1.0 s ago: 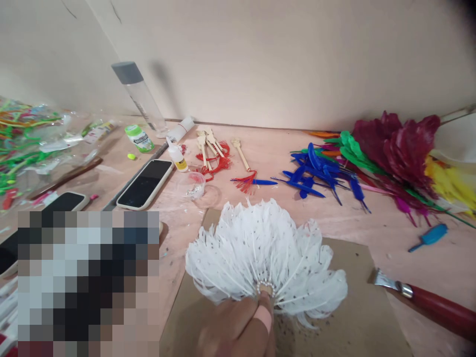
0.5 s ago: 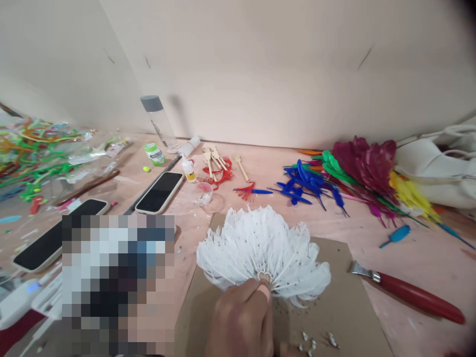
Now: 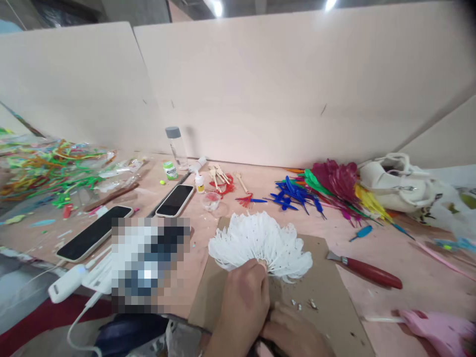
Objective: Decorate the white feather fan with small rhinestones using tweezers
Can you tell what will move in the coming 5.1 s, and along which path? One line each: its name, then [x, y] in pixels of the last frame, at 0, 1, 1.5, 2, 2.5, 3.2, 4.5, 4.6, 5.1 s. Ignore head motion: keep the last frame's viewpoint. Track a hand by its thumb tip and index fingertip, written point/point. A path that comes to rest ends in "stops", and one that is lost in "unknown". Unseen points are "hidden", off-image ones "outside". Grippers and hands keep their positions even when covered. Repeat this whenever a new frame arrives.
left hand: [258, 270]/[263, 291] [220, 262]/[211, 246] [189, 246]/[181, 238] [221, 267]/[218, 275] [229, 289]/[238, 289] [258, 286]/[265, 297] [285, 292]/[295, 303] [286, 292]/[297, 306] [298, 304]/[304, 318]
right hand: [261, 334]/[251, 338] [259, 338]/[250, 332] [258, 338]/[250, 330] [261, 340]/[249, 332] [348, 326]/[341, 316] [296, 308]/[292, 319] [305, 299]/[294, 297] [308, 297]/[297, 298] [313, 297]/[306, 308]

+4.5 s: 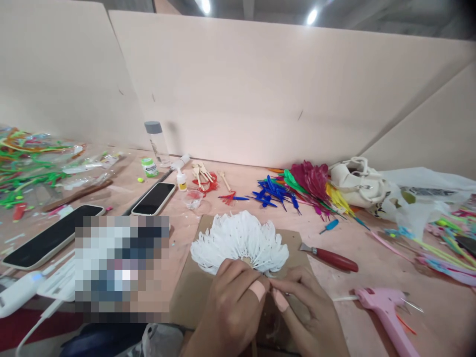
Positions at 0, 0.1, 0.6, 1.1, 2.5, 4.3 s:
teal tweezers: hidden hidden hidden hidden [224, 296] [265, 308]
left hand: [260, 284]/[268, 293] [261, 284]/[270, 295] [270, 293]/[276, 306] [263, 285]/[271, 298] [240, 279]/[245, 289] [256, 306]/[268, 301]
right hand: [277, 288]/[268, 287] [280, 287]/[270, 288] [285, 287]/[278, 297] [284, 290]/[281, 292] [296, 292]/[290, 277] [276, 317]/[271, 319]

